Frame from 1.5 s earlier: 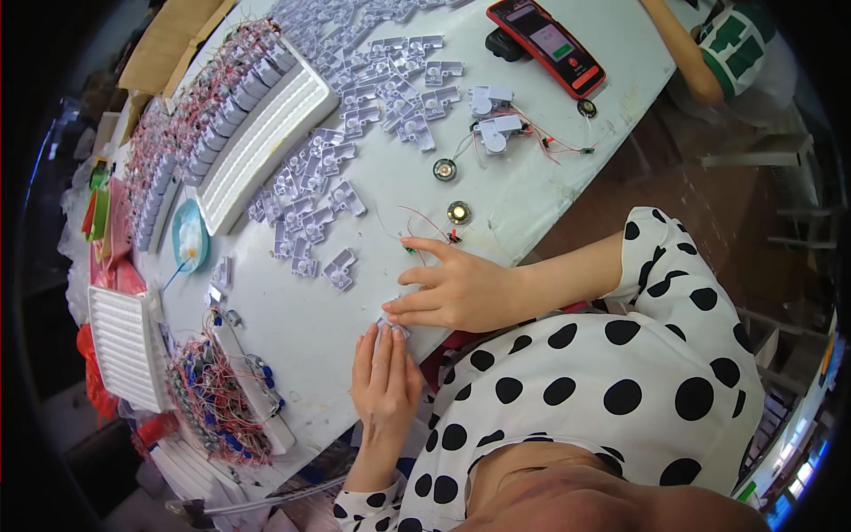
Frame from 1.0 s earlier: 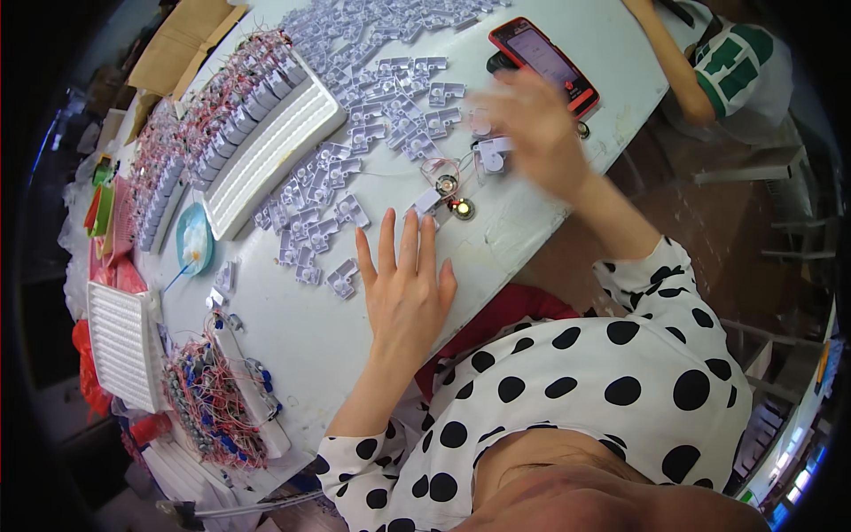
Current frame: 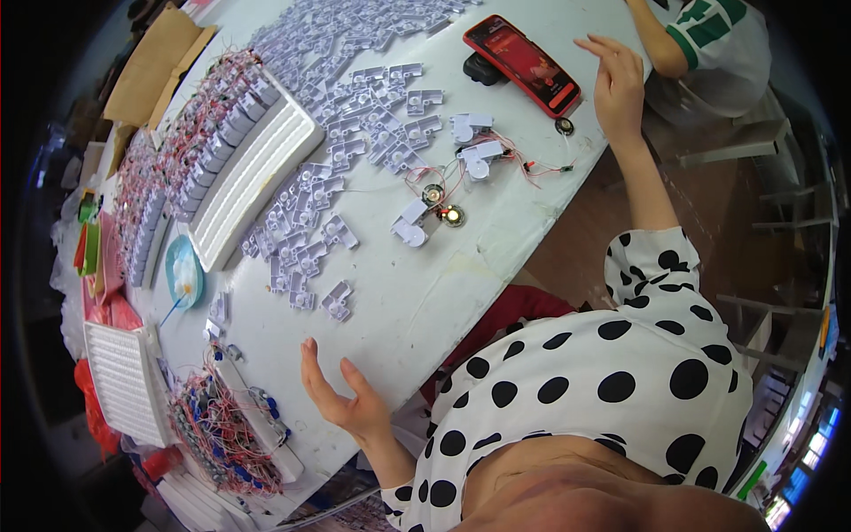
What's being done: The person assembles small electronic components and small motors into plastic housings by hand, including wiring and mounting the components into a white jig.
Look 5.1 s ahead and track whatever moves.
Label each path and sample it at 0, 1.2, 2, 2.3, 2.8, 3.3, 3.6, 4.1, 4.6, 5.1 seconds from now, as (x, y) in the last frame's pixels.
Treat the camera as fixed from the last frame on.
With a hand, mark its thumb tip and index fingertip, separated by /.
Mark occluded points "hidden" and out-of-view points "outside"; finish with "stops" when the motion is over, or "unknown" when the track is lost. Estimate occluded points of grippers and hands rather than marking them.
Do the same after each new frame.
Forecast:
left hand: (344, 360)/(305, 343) (318, 363)/(289, 347) (254, 473)/(243, 472) (267, 465)/(260, 465) (266, 450)/(259, 447) (265, 446)/(257, 445) (262, 443)/(260, 444) (261, 444)/(254, 443) (267, 456)/(257, 449) (271, 454)/(264, 450)
right hand: (601, 60)/(578, 39) (521, 173)/(506, 148) (421, 334)/(395, 342) (424, 333)/(397, 341) (422, 329)/(396, 337) (421, 333)/(397, 340) (423, 331)/(398, 339) (422, 331)/(398, 338) (420, 332)/(398, 336) (402, 349)/(377, 357)

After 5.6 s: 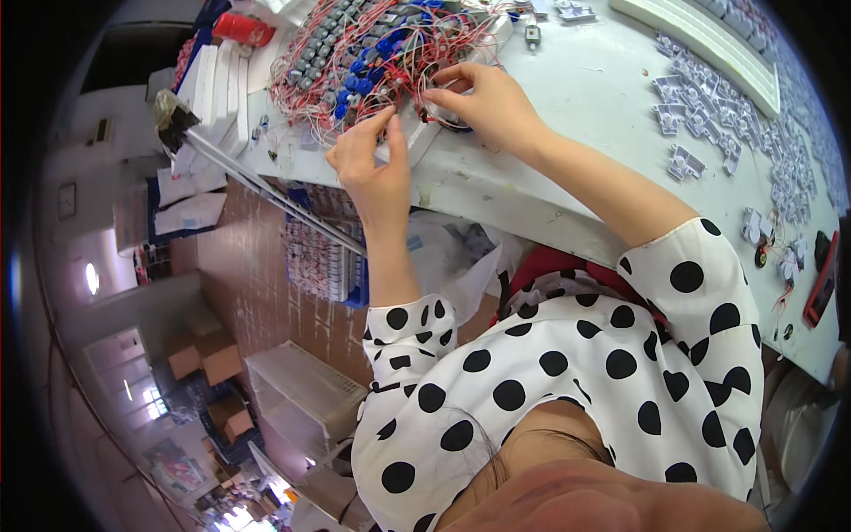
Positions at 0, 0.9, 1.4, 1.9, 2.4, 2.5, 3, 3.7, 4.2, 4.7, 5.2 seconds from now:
small blue-capped motor with wires and speaker: hidden hidden hidden hidden hidden hidden hidden (514, 142) (526, 143) (585, 176) (615, 198)
left hand: (403, 122)/(397, 109) (435, 100)/(411, 86) (416, 109)/(403, 92) (457, 123)/(435, 104) (472, 93)/(464, 93) (445, 96)/(453, 94) (421, 101)/(438, 93) (535, 174)/(538, 158) (529, 157)/(522, 135) (605, 215)/(610, 200) (589, 205)/(598, 164)
right hand: (433, 98)/(440, 85) (436, 88)/(444, 83) (440, 53)/(446, 59) (457, 55)/(467, 54) (470, 73)/(475, 63) (466, 71)/(471, 64) (454, 75)/(455, 70) (582, 138)/(580, 131) (640, 213)/(639, 206) (686, 235)/(679, 218) (715, 255)/(712, 237)

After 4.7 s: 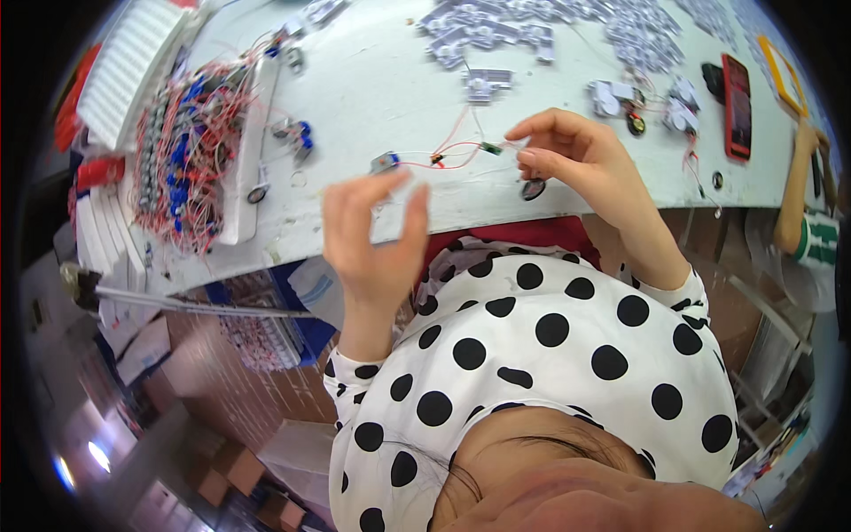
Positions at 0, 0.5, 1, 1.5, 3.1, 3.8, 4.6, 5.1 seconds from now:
small blue-capped motor with wires and speaker: (386, 164) (435, 163) (495, 159) (513, 175) (553, 116) (492, 163) (503, 157) (478, 160)
white plastic housing half: (488, 84) (488, 84) (488, 84) (488, 84) (483, 87) (482, 175) (493, 170) (479, 198)
white plastic housing cover: (326, 9) (326, 9) (326, 9) (326, 9) (326, 9) (326, 9) (367, 34) (479, 168)
left hand: (421, 190)/(409, 176) (414, 185)/(398, 143) (481, 176)/(482, 147) (495, 190)/(508, 167) (470, 118)/(475, 75) (474, 194)/(475, 153) (367, 42)/(366, 27) (472, 183)/(474, 149)
right hand: (522, 157)/(508, 143) (578, 155)/(566, 139) (565, 150)/(570, 119) (524, 185)/(520, 162) (565, 130)/(559, 106) (508, 170)/(511, 158) (520, 166)/(516, 141) (519, 182)/(500, 162)

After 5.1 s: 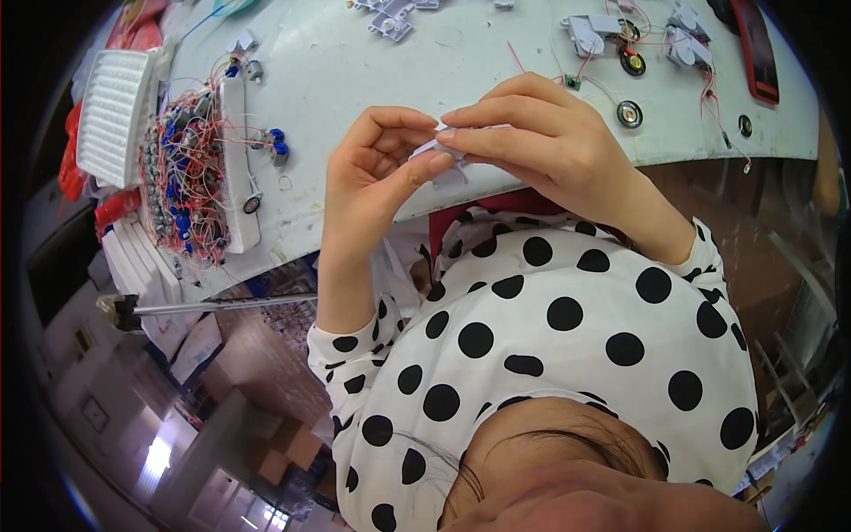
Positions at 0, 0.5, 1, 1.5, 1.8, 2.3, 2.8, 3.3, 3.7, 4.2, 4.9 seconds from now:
small blue-capped motor with wires and speaker: (455, 128) (436, 134) (421, 139) (425, 138) hidden hidden hidden hidden hidden hidden hidden
white plastic housing half: (449, 174) (456, 157) (414, 167) (416, 169) (448, 158) (456, 153) (460, 147) (556, 54) (596, 31) stops
white plastic housing cover: (439, 144) (451, 142) (414, 154) (415, 155) (446, 145) (452, 136) (453, 134) (555, 48) (594, 26) stops
left hand: (438, 159)/(436, 121) (436, 178)/(430, 143) (416, 185)/(400, 156) (414, 184)/(414, 162) (422, 181)/(425, 157) (436, 182)/(442, 150) (445, 181)/(448, 148) (443, 152)/(440, 101) (410, 153)/(397, 110) (374, 156)/(359, 118) (366, 169)/(351, 137)
right hand: (493, 149)/(458, 134) (474, 133)/(465, 116) (483, 104)/(475, 79) (495, 107)/(480, 78) (503, 135)/(475, 109) (491, 143)/(471, 129) (491, 142)/(476, 125) (585, 72)/(574, 56) (619, 56)/(617, 42) outside outside

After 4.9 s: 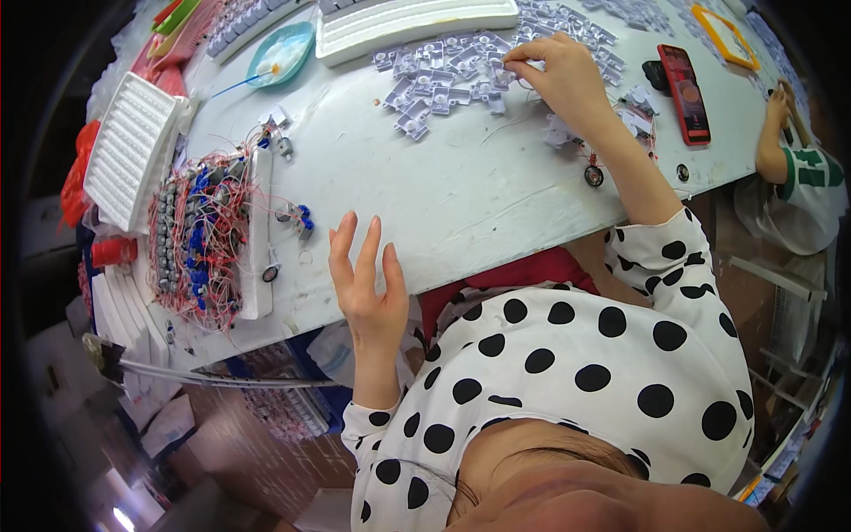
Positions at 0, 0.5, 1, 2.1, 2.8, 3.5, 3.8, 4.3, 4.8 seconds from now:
white plastic housing half: (505, 74) (492, 74) (448, 200) stops
left hand: (384, 249)/(376, 219) (431, 201)/(438, 165) (345, 225)/(334, 198) (329, 234)/(315, 209) (268, 265)/(260, 251) (251, 237)/(246, 228) (248, 236)/(244, 230) (232, 239)/(233, 228) (230, 253)/(231, 238)
right hand: (512, 64)/(512, 57) (494, 66)/(493, 59) (467, 180)/(464, 172) (455, 473)/(376, 451) outside (306, 203)/(305, 199) (304, 211)/(292, 210) (258, 209)/(260, 204) (246, 205)/(248, 201)

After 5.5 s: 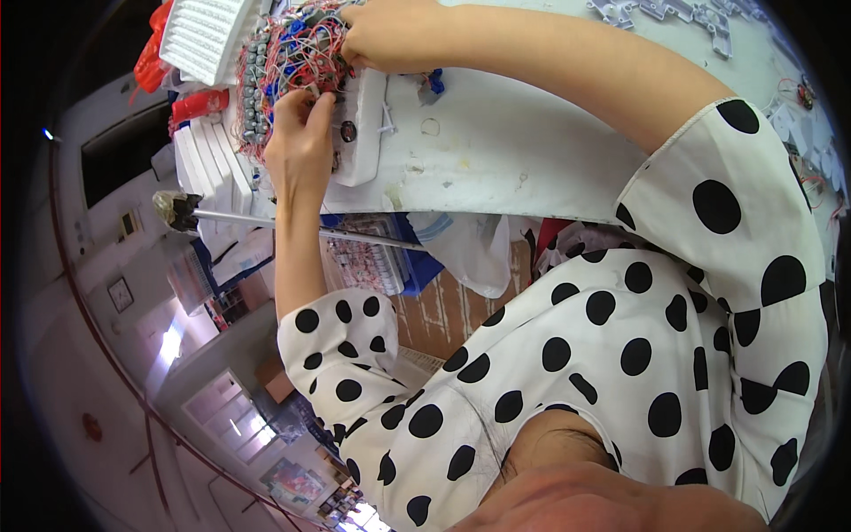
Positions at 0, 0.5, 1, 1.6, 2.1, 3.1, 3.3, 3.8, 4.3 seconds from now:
small blue-capped motor with wires and speaker: hidden hidden (284, 81) (523, 68) hidden (675, 140) (676, 156) (676, 177) (667, 195)
left hand: (324, 118)/(327, 102) (229, 172)/(222, 158) (112, 253)/(104, 230) (124, 308)/(92, 245) (754, 207)/(776, 194) (671, 166)/(652, 89) (659, 180)/(654, 115) (645, 199)/(670, 175) (634, 211)/(652, 178)
right hand: (363, 61)/(369, 58) (357, 69)/(351, 60) (311, 73)/(294, 58) (533, 91)/(482, 16) unknown

